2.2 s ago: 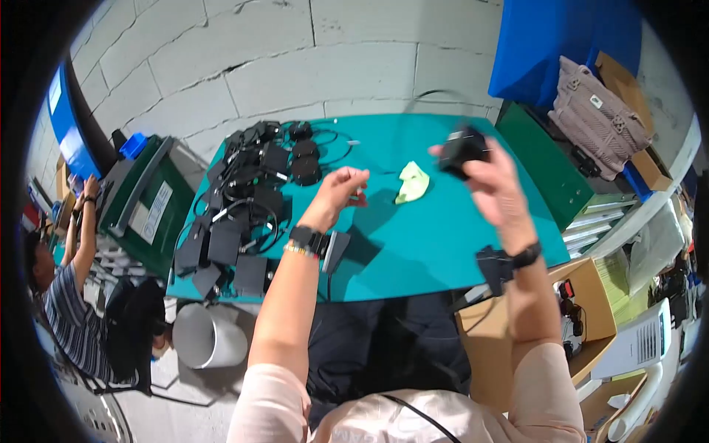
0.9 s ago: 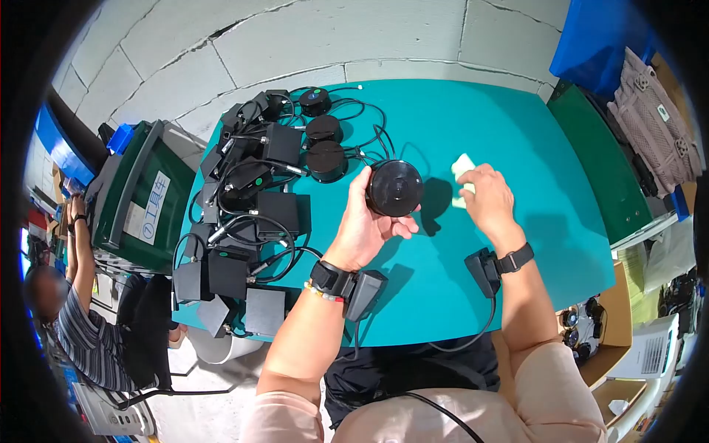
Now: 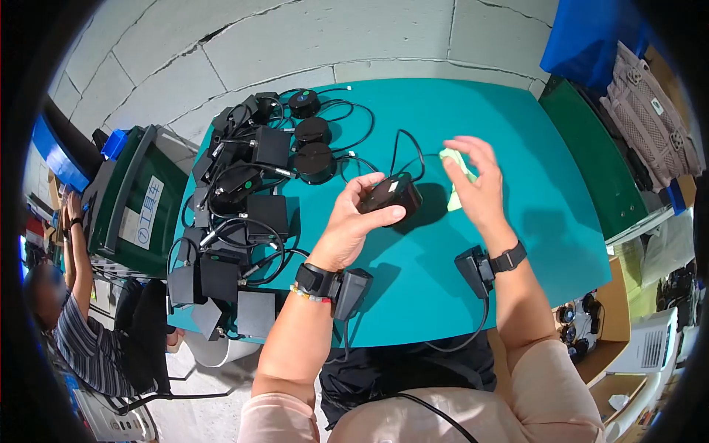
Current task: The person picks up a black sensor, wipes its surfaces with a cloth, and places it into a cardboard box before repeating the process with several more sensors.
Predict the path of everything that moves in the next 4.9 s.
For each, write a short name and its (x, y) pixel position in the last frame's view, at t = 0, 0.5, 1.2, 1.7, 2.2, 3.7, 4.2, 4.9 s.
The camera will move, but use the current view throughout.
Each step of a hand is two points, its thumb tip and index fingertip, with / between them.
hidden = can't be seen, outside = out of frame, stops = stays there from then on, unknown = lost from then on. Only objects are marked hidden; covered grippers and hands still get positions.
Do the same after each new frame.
round black sensor with cable: (391, 197) (377, 192) (375, 181) (397, 183) (402, 185) (408, 178) (375, 174) (339, 173)
light green cloth: (455, 175) (450, 158) stops
left hand: (399, 211)/(385, 177) (381, 215)/(370, 164) (362, 181)/(372, 161) (399, 203)/(377, 156) (395, 207)/(385, 173) (386, 195)/(383, 164) (363, 176)/(382, 174) (324, 173)/(341, 162)
right hand: (460, 158)/(467, 142) (523, 135)/(507, 131) (476, 149)/(457, 134) (416, 195)/(411, 157) (418, 203)/(413, 155) (438, 160)/(411, 177) (436, 165)/(422, 156) (432, 178)/(418, 162)

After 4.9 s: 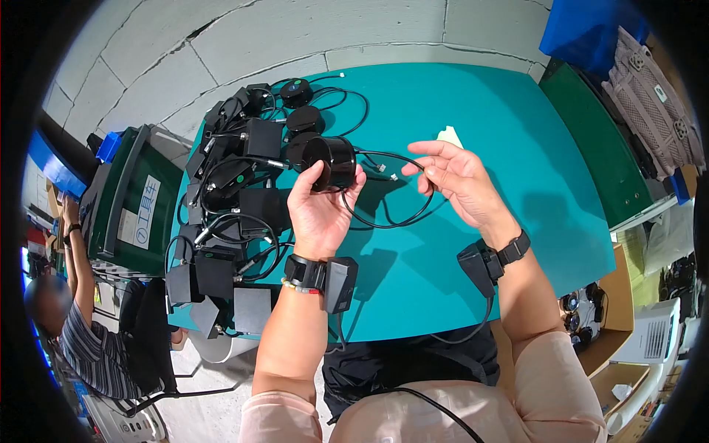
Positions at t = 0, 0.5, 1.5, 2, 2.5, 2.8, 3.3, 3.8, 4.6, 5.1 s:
round black sensor with cable: (329, 163) (375, 172) (397, 182) (364, 189) (337, 192) (333, 193) (322, 191) (311, 189) stops
left hand: (314, 164)/(332, 151) (360, 167)/(384, 158) (360, 163)/(384, 167) (356, 189)/(341, 167) (316, 168)/(306, 146) (321, 167)/(318, 153) (378, 200)/(378, 184) (400, 227)/(395, 197) (400, 239)/(392, 194) (398, 237)/(393, 193)
right hand: (428, 165)/(413, 149) (429, 159)/(409, 150) (420, 157)/(405, 173) (374, 196)/(372, 179) (333, 212)/(345, 187) (324, 210)/(338, 195) (617, 270)/(610, 259) (570, 354)/(570, 356) (563, 341)/(573, 345) (569, 327)/(566, 331)

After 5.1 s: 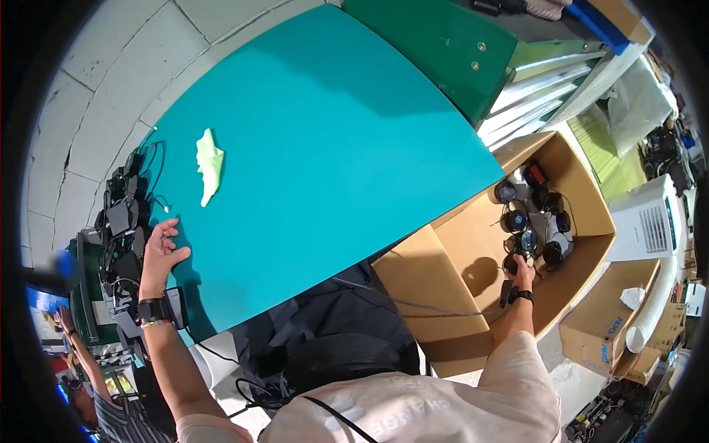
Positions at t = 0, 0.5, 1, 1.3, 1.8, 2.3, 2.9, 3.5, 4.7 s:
round black sensor with cable: (514, 265) (603, 196) (109, 210) (129, 222) (132, 221) (138, 218) (144, 219) (140, 224) (127, 227)
left hand: (188, 255)/(176, 221) (183, 246)/(176, 222) (105, 223)/(131, 203) (123, 233)/(131, 209) (127, 238)/(132, 210) (136, 234)/(138, 206) (156, 240)/(137, 203) (115, 227)/(153, 235) (118, 229)/(130, 213)
right hand: (517, 253)/(517, 258) (632, 233)/(597, 141) (108, 236)/(104, 174) (140, 248)/(118, 195) (141, 234)/(126, 203) (131, 208)/(136, 193) (134, 194)/(141, 194) (136, 200)/(141, 200) (138, 226)/(132, 212)

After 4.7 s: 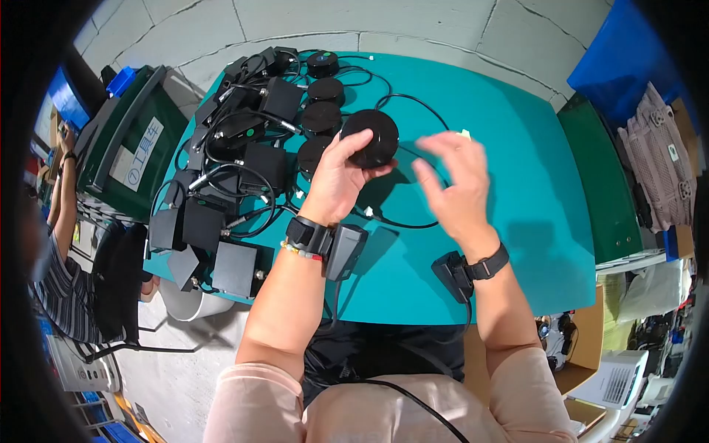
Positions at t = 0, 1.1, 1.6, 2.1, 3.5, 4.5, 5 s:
round black sensor with cable: (369, 138) (397, 162) (402, 168) (380, 147) (401, 143) (422, 136) (419, 154)
left hand: (362, 129)/(379, 127) (360, 131)/(414, 132) (366, 137)/(417, 136) (347, 122)/(391, 129) (363, 128)/(388, 124) (370, 133)/(394, 140) (396, 155)/(392, 160)
right hand: (419, 165)/(426, 145) (466, 142)/(454, 130) (421, 172)/(414, 174) (454, 154)/(448, 157) (434, 174)/(429, 146) (442, 155)/(450, 131) (451, 142)/(429, 163)

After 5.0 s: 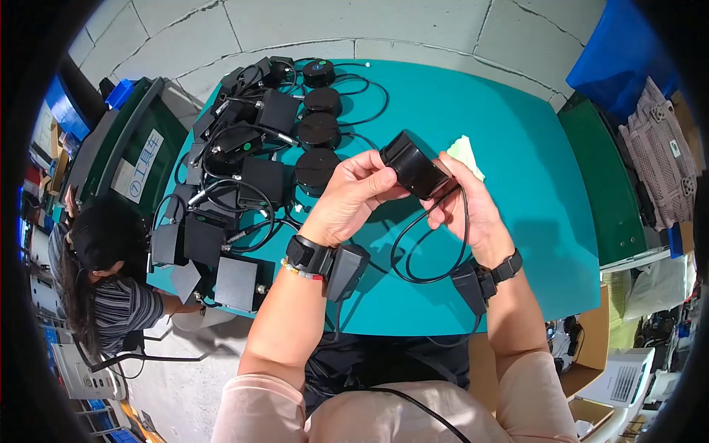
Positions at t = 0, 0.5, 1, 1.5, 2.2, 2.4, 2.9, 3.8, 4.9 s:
round black sensor with cable: (417, 165) (406, 169) (348, 195) (296, 221) stops
round black sensor with cable: hidden hidden hidden hidden hidden hidden hidden (529, 355) (558, 163)
left hand: (392, 168)/(389, 173) (324, 142)/(317, 171) (310, 237)/(307, 229) (179, 238)/(212, 254) (494, 305)/(455, 310) (493, 197)/(477, 220) (444, 191)/(441, 198) (460, 203)/(448, 210) (454, 172)/(458, 177)
right hand: (449, 152)/(427, 174) (439, 156)/(427, 171) (314, 215)/(310, 208) (366, 251)/(395, 231) (364, 301)/(362, 298) (569, 305)/(568, 302) (536, 365)/(537, 369) (529, 350)/(533, 353) (601, 175)/(558, 136)

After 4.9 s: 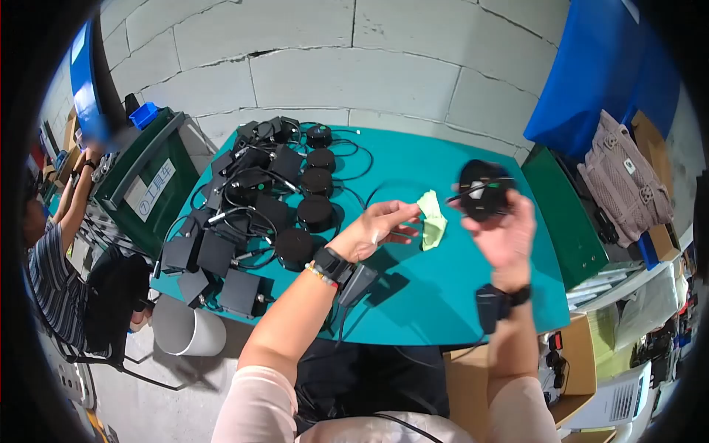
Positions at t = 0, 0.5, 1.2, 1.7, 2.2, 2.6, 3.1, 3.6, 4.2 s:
light green cloth: (432, 219) (431, 214) (429, 205) (387, 204) (383, 214) (440, 209) (438, 192) stops
round black sensor with cable: (484, 189) (415, 207) (396, 213) (375, 228) (385, 223) (394, 220) (351, 189) (385, 214) (361, 195)
left hand: (414, 208)/(420, 214) (390, 219)/(395, 209) (401, 228)/(393, 204) (402, 233)/(380, 205) (409, 256)/(402, 210) (403, 239)/(385, 201) (357, 187)/(361, 186) (370, 194)/(400, 207) (338, 183)/(363, 181)
right hand: (518, 190)/(484, 172) (442, 196)/(412, 196) (432, 201)/(435, 191) (391, 225)/(394, 218) (396, 224)/(396, 219) (444, 212)/(448, 207) (419, 225)/(418, 230) (446, 191)/(434, 195) (422, 203)/(422, 213)

